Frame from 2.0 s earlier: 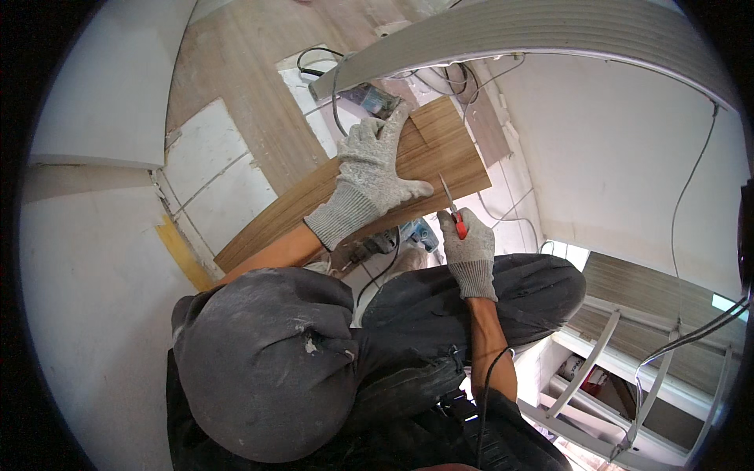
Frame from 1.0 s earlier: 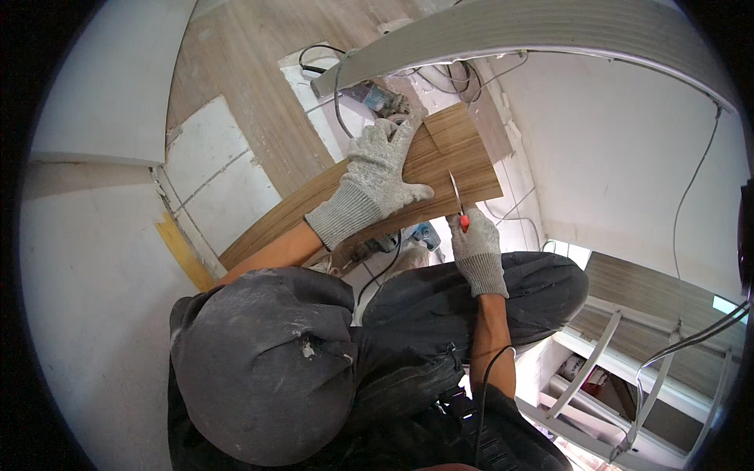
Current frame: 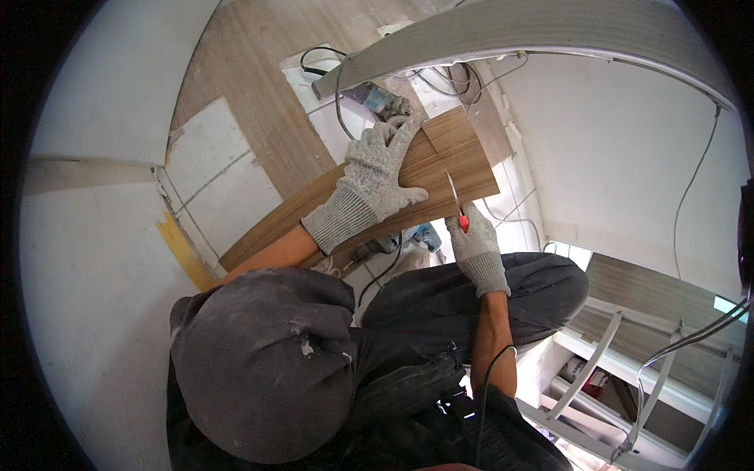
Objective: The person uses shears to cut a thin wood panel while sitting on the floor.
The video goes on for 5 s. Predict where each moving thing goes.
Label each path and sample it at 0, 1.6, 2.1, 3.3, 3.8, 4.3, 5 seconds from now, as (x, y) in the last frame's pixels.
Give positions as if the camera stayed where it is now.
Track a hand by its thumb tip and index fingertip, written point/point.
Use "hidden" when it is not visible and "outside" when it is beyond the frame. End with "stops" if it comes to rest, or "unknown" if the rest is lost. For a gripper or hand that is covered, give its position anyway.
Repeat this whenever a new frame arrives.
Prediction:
long wood-grain panel: (349, 198) (387, 218) (360, 195) (376, 226) (353, 221) (349, 209) (332, 232)
red-handled shears: (461, 211) (471, 246) (582, 188) (470, 222) stops
left hand: (420, 198)/(414, 117) (419, 165)/(400, 153) (332, 131)/(331, 110) (396, 188)/(379, 147) (372, 151)/(364, 146) (374, 159)/(371, 139) (384, 172)/(368, 161)
right hand: (447, 215)/(459, 218) (460, 256)/(472, 258) (574, 190)/(572, 174) (430, 209)/(432, 169) (411, 180)/(410, 150) (437, 172)/(422, 144) (408, 135)/(381, 151)

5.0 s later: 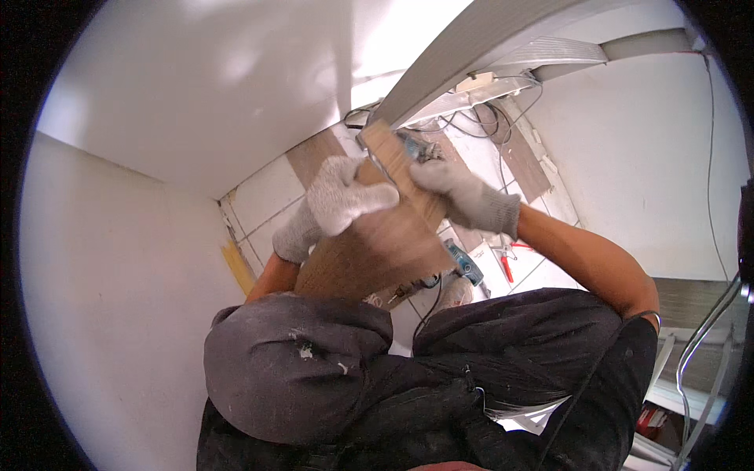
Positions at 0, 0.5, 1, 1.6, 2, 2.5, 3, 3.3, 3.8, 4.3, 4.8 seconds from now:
long wood-grain panel: (359, 247) (321, 214) (315, 208) (307, 209) (294, 217) (309, 211) (310, 212) (318, 208) (316, 210) (311, 212) (305, 206)
red-handled shears: (504, 253) (504, 253) (504, 253) (504, 253) (504, 253) (504, 253) (504, 253) (509, 258) (508, 265) (440, 205) (370, 191)
small wood-grain offcut: (406, 171) (397, 227) (399, 207) (399, 193) (438, 211) (366, 216) stops
left hand: (394, 194)/(385, 188) (283, 126)/(297, 137) (266, 115)/(288, 132) (260, 116)/(276, 120) (256, 137)/(255, 117) (258, 117)/(276, 126) (267, 119)/(280, 123) (269, 118)/(286, 121) (277, 126)/(289, 123) (280, 113)/(296, 125) (255, 110)/(274, 124)
right hand: (416, 165)/(402, 184) (412, 223)/(414, 220) (420, 200)/(416, 197) (424, 183)/(420, 186) (460, 205)/(460, 206) (423, 226)/(419, 219) (499, 269)/(512, 233) (502, 277)/(516, 242) (514, 285)/(523, 272) (496, 229)/(473, 206) (441, 199)/(430, 158)

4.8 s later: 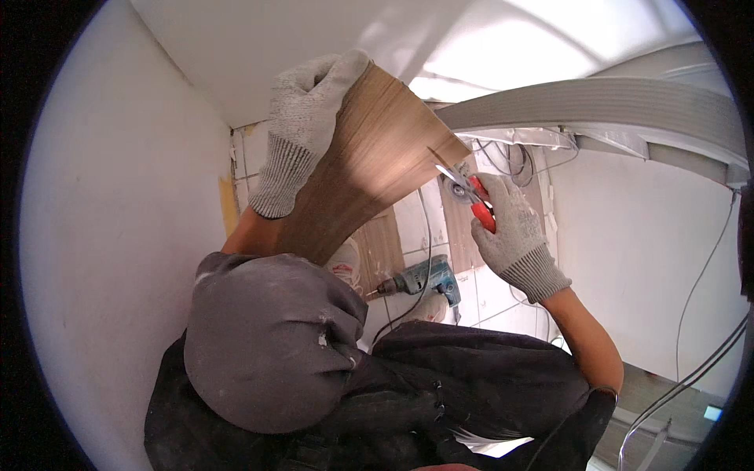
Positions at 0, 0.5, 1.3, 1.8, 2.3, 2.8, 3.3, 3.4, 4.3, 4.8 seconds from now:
red-handled shears: (469, 191) (469, 189) (469, 175) (470, 171) (466, 170) (465, 172) (459, 171) (456, 169) (460, 170) (462, 180)
left hand: (360, 52)/(360, 75) (363, 59)/(361, 76) (355, 60)/(349, 66) (346, 54)/(342, 62) (352, 60)/(350, 70) (364, 67)/(360, 77) (350, 60)/(351, 73) (344, 56)/(347, 70) (352, 62)/(349, 72) (362, 69)/(359, 82)
right hand: (478, 219)/(483, 179) (477, 211)/(479, 173) (456, 192)/(466, 175) (459, 190)/(470, 180) (464, 188)/(470, 166) (463, 187)/(466, 164) (442, 196)/(464, 168) (441, 190)/(465, 173) (437, 175)/(459, 178) (446, 186)/(456, 177)

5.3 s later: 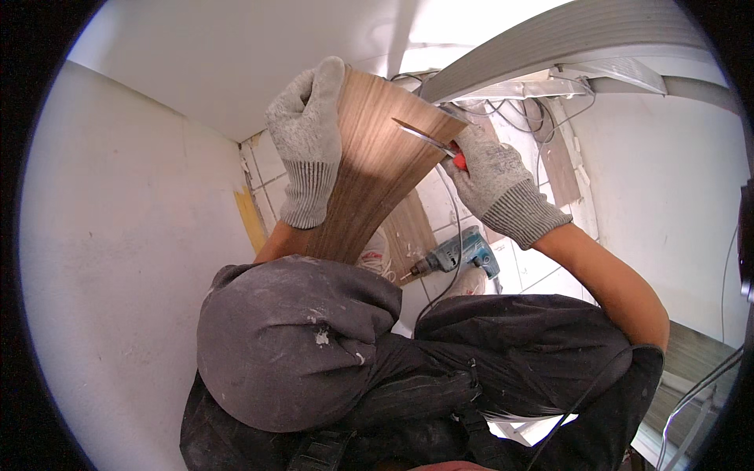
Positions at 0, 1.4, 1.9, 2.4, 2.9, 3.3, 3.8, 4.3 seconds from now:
long wood-grain panel: (371, 165) (373, 170) (375, 174) (374, 175) (374, 174) (370, 172) (356, 165) (371, 173)
red-handled shears: (445, 147) (450, 152) (451, 159) (453, 159) (452, 155) (447, 154) (451, 179) (447, 159)
left hand: (331, 61)/(341, 84) (339, 66)/(344, 82) (351, 67)/(353, 93) (348, 66)/(351, 97) (342, 68)/(347, 97) (340, 66)/(342, 101) (306, 54)/(322, 82) (339, 61)/(342, 102)
right hand: (446, 164)/(456, 147) (447, 163)/(456, 151) (448, 174)/(462, 170) (452, 170)/(461, 165) (456, 170)/(465, 161) (460, 170)/(469, 161) (458, 188)/(447, 174) (451, 171)/(454, 156)

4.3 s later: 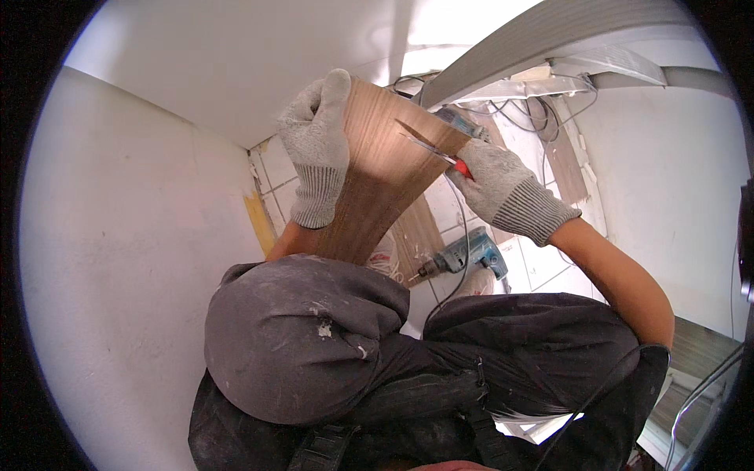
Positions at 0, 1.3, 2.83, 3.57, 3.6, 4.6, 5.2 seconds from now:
red-handled shears: (449, 159) (444, 166) (457, 172) (447, 154) stops
left hand: (338, 68)/(343, 107) (392, 143)/(393, 102) (399, 139)/(384, 121) (386, 104)/(383, 105) (386, 105)/(383, 105) (399, 130)/(383, 110) (388, 130)/(394, 127)
right hand: (452, 171)/(456, 156) (451, 183)/(450, 105) (459, 193)/(475, 194) (476, 162)/(472, 125) (476, 162)/(473, 124) (462, 166)/(466, 118) (464, 166)/(452, 108)

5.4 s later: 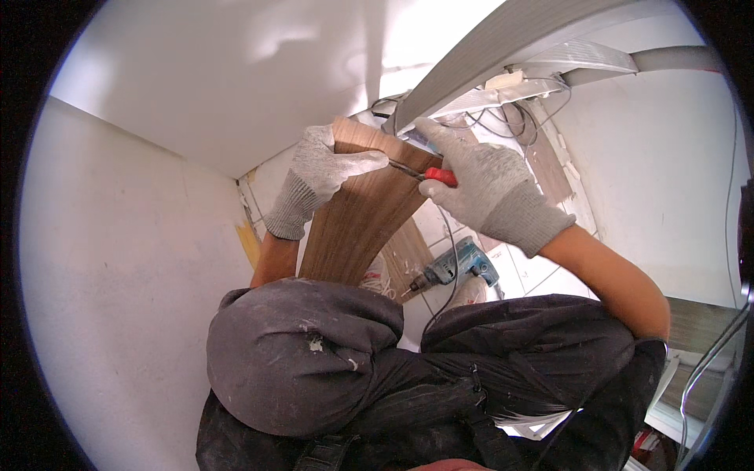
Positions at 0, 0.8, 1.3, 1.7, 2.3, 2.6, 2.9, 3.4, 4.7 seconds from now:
long wood-grain panel: (357, 203) (370, 216) (370, 213) (368, 206) (366, 204) (362, 202) (361, 200) (360, 202) (378, 207)
red-handled shears: (424, 175) (446, 204) (450, 201) (441, 186) (442, 178) (436, 180) (435, 175) (433, 170) (439, 186)
left hand: (378, 154)/(380, 147) (404, 177)/(400, 164) (391, 169)/(389, 164) (380, 141)/(377, 136) (381, 130)/(380, 125) (371, 121)/(367, 124) (369, 121)/(369, 126) (365, 120)/(369, 125) (374, 125)/(379, 137)
right hand: (435, 185)/(434, 124) (458, 228)/(445, 217) (466, 234)/(460, 212) (455, 207)/(457, 190) (449, 197)/(454, 187) (442, 196)/(452, 185) (438, 192)/(450, 178) (435, 187)/(449, 174) (450, 214)/(452, 209)

